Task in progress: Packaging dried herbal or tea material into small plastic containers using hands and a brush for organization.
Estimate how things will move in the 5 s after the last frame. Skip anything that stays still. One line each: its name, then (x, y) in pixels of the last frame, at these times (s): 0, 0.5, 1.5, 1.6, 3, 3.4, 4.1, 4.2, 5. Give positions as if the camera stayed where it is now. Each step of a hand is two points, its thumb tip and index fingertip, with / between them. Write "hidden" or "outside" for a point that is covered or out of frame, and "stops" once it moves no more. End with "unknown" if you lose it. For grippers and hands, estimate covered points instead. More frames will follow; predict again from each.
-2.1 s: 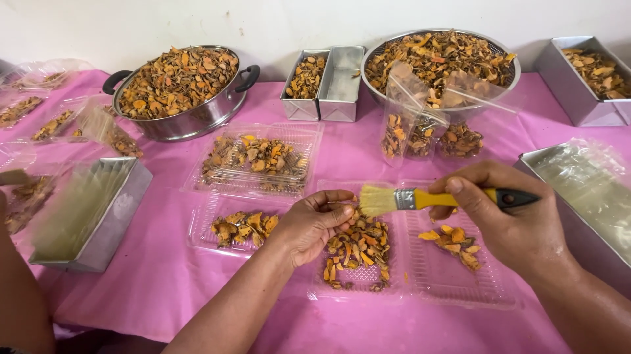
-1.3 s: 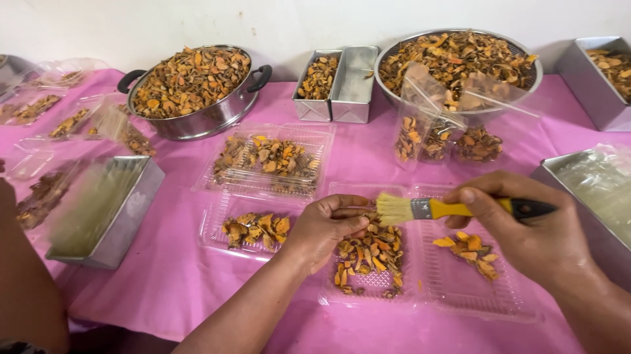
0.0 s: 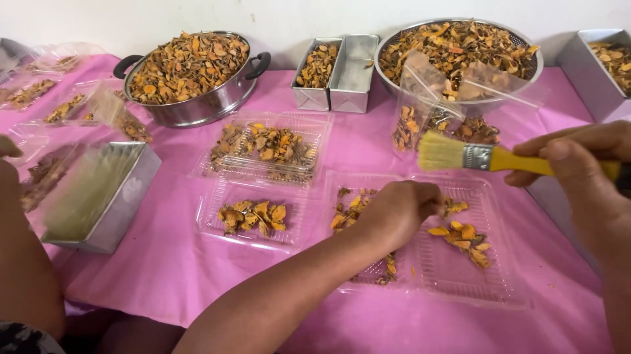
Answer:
yellow-handled paintbrush: (518, 162) (495, 179) (472, 194) (450, 204) (519, 165) (520, 165) (503, 179) (496, 181) (432, 226)
dried orange herb slice: hidden hidden hidden (357, 195) (386, 204) hidden hidden hidden hidden
left hand: (433, 203)/(433, 218) (330, 233)/(352, 196) (338, 213)/(359, 206) (359, 204)/(361, 186) (390, 210)/(390, 190) (411, 222)/(404, 226) (366, 220)/(376, 216) (369, 214)/(377, 208) (365, 201)/(367, 197)
right hand: (551, 140)/(530, 149) (508, 163)/(496, 164) (476, 181)/(467, 182) (459, 197)/(448, 193) (566, 134)/(556, 153) (571, 138)/(556, 151) (527, 149)/(509, 164) (520, 153)/(502, 165) (437, 221)/(429, 214)

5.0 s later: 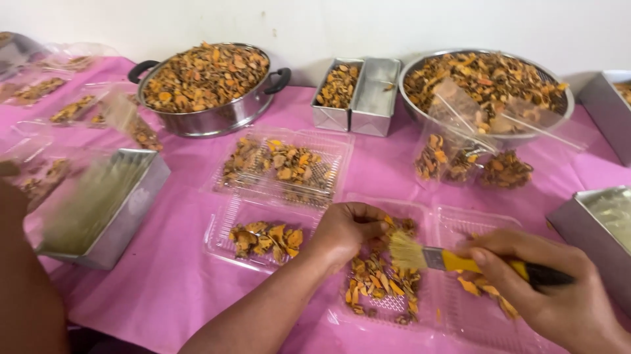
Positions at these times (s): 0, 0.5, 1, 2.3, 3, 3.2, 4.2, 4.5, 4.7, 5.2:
yellow-handled paintbrush: (468, 264) (475, 247) (491, 246) (594, 208) (577, 217) (551, 223) (491, 229) (498, 241) (489, 225) (513, 233)
dried orange herb slice: (387, 222) (392, 223) (390, 222) (465, 250) hidden hidden hidden hidden hidden hidden
left hand: (387, 227)/(389, 224) (391, 231)/(393, 225) (387, 228)/(390, 223) (454, 257)/(464, 251) (395, 229)/(400, 228) (367, 247)/(378, 244) (384, 233)/(391, 201) (390, 231)/(404, 188) (391, 229)/(405, 180) (390, 223)/(398, 175)
right hand: (475, 259)/(465, 250) (489, 239)/(479, 234) (502, 226)/(490, 230) outside/(616, 196) (620, 193)/(585, 194) (577, 199)/(557, 203) (502, 216)/(496, 216) (500, 213)/(490, 222) (507, 212)/(500, 220) (518, 212)/(507, 217)

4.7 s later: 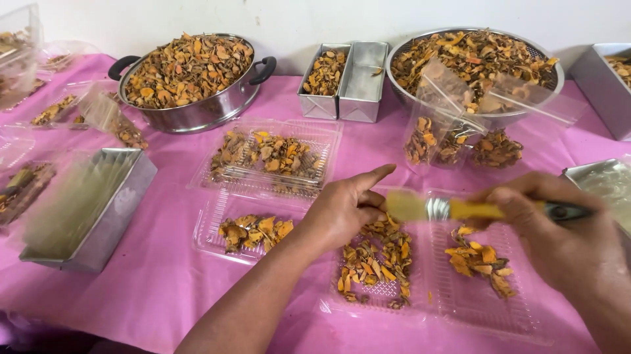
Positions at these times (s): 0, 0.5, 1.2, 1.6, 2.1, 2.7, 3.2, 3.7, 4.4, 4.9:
yellow-handled paintbrush: (477, 209) (500, 217) (574, 206) (548, 214) (498, 227) (458, 249) (474, 231) (483, 218) (533, 203) (576, 204)
dried orange herb slice: hidden hidden hidden hidden (386, 229) (383, 216) (383, 212) (383, 217) (385, 217) (467, 229)
left hand: (380, 218)/(391, 168) (378, 213)/(384, 163) (412, 228)/(426, 216) (383, 265)/(390, 266) (382, 235)/(387, 225) (384, 225)/(381, 216) (382, 219)/(383, 211) (384, 225)/(387, 214) (385, 226)/(387, 206) (453, 245)/(475, 225)
right hand: (494, 196)/(487, 204) (505, 195)/(493, 201) (611, 179)/(581, 187) (577, 195)/(561, 193) (516, 214)/(501, 213) (466, 244)/(456, 235) (491, 222)/(480, 218) (501, 200)/(494, 203) (548, 184)/(535, 188) (611, 181)/(587, 181)

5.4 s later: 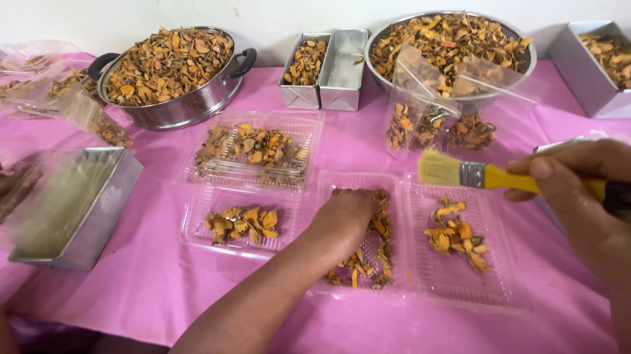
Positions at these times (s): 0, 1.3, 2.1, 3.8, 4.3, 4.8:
yellow-handled paintbrush: (515, 181) (442, 203) (443, 210) (388, 247) stops
dried orange herb slice: hidden (369, 192) (368, 196) (367, 181) (370, 183) (362, 173)
left hand: (370, 208)/(376, 225) (370, 202)/(375, 183) (361, 202)/(370, 185) (364, 190)/(370, 167) (368, 188)/(374, 167) (359, 184)/(368, 162)
right hand: (535, 161)/(522, 165) (450, 191)/(443, 196) (455, 192)/(443, 195) unknown

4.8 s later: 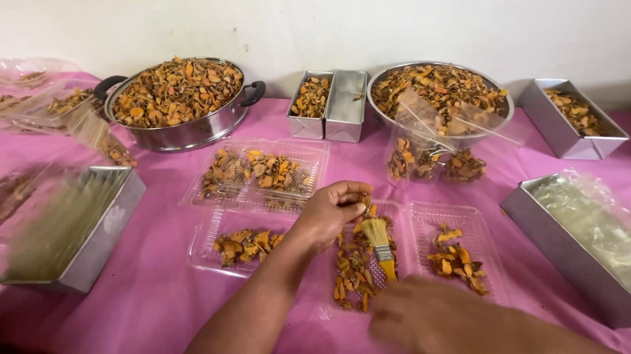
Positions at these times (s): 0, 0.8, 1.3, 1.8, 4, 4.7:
yellow-handled paintbrush: (387, 267) (419, 257) (441, 210) (529, 176) (500, 197) (422, 225)
dried orange herb slice: (366, 202) (365, 200) (373, 210) (380, 218) hidden hidden
left hand: (363, 212)/(371, 191) (363, 209)/(369, 189) (372, 219)/(374, 197) (377, 227)/(381, 205) (378, 225)/(374, 230) (357, 236)/(364, 243)
right hand: (389, 348)/(386, 339) (436, 287)/(413, 267) (456, 227)/(441, 214) (532, 198)/(525, 178) (514, 231)/(510, 215) (430, 239)/(421, 219)

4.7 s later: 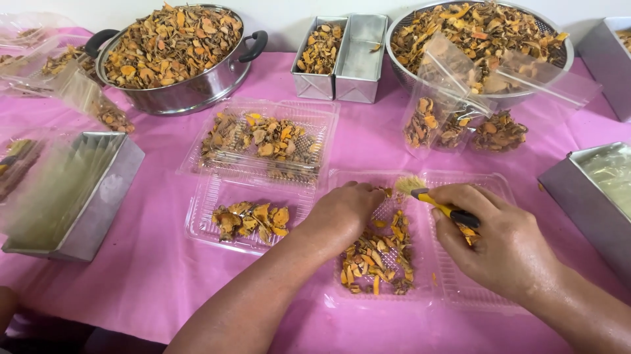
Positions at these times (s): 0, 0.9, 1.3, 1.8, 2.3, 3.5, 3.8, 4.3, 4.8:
yellow-handled paintbrush: (435, 203) (444, 199) (467, 187) (447, 192) (490, 186) (463, 199) (469, 198) (488, 201) (484, 189)
left hand: (361, 210)/(368, 218) (387, 226)/(380, 241) (376, 247)/(395, 229) (378, 239)/(384, 242) (368, 216)/(391, 199) (386, 206)/(387, 174) (385, 204)/(387, 173) (386, 193)/(384, 164) (384, 194)/(386, 163)
right hand: (444, 218)/(435, 195) (445, 210)/(441, 192) (470, 199)/(471, 181) (454, 202)/(449, 187) (504, 190)/(498, 180) (480, 186)/(469, 193) (487, 182)/(474, 187) (509, 177)/(503, 184) (508, 177)/(498, 183)

